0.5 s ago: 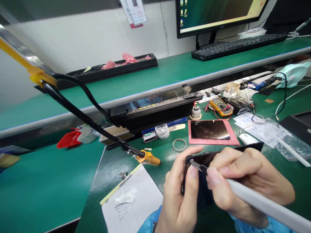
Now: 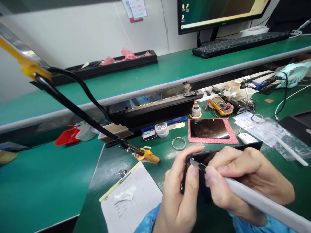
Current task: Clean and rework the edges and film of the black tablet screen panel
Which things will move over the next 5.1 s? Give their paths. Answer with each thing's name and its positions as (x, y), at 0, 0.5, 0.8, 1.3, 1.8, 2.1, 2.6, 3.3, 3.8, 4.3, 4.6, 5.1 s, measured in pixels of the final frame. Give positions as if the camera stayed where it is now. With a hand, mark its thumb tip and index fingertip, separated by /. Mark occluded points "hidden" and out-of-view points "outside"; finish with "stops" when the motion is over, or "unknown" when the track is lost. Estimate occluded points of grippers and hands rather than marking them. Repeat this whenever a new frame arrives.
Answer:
black tablet screen panel: (218, 171) (218, 171) (217, 171) (217, 171) (217, 171) (217, 171) (217, 171) (212, 169) (213, 166) (208, 167) (210, 169) (210, 170)
white-handled blade knife: (249, 195) (249, 196) (248, 195) (248, 196) (248, 195) (248, 196) (248, 196) (237, 197) (229, 205) (230, 198) (237, 192) (239, 193)
left hand: (192, 161)/(201, 149) (191, 161)/(201, 149) (192, 161)/(200, 149) (192, 161)/(200, 149) (191, 160)/(200, 149) (191, 161)/(200, 148) (192, 162)/(200, 149) (190, 153)/(197, 144) (188, 157)/(193, 141) (183, 151)/(191, 141) (187, 158)/(193, 145) (187, 159)/(196, 147)
right hand: (206, 164)/(218, 180) (204, 164)/(217, 177) (192, 174)/(214, 166) (207, 164)/(220, 179) (206, 163)/(217, 176) (207, 162)/(218, 177) (194, 173)/(214, 168) (200, 162)/(213, 173) (192, 171)/(201, 186) (197, 167)/(205, 183) (200, 165)/(214, 177) (197, 165)/(210, 177)

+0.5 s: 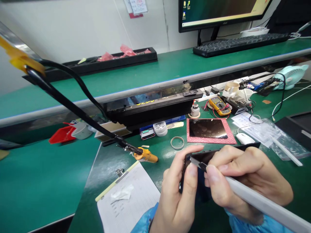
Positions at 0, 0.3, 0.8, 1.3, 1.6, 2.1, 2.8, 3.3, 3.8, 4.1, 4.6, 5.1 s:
black tablet screen panel: (217, 171) (216, 171) (216, 170) (216, 170) (216, 171) (216, 170) (211, 168) (212, 165) (207, 166) (209, 168) stops
white-handled blade knife: (249, 195) (248, 195) (248, 195) (247, 194) (248, 196) (248, 195) (236, 196) (228, 205) (229, 197) (237, 192) (239, 192) (239, 194)
left hand: (191, 160)/(200, 148) (191, 161)/(199, 148) (191, 160)/(199, 148) (191, 160)/(199, 148) (191, 160)/(199, 147) (191, 161)/(200, 148) (190, 152)/(196, 143) (187, 156)/(192, 140) (182, 150)/(190, 140) (186, 157)/(192, 144) (187, 158)/(196, 147) (187, 159)/(197, 147)
right hand: (203, 163)/(217, 176) (191, 173)/(214, 166) (206, 164)/(220, 178) (205, 163)/(216, 175) (206, 161)/(217, 176) (193, 172)/(214, 168) (199, 161)/(213, 173) (191, 171)/(200, 186) (196, 166)/(204, 183) (199, 164)/(213, 177) (197, 165)/(209, 176) (197, 165)/(211, 177)

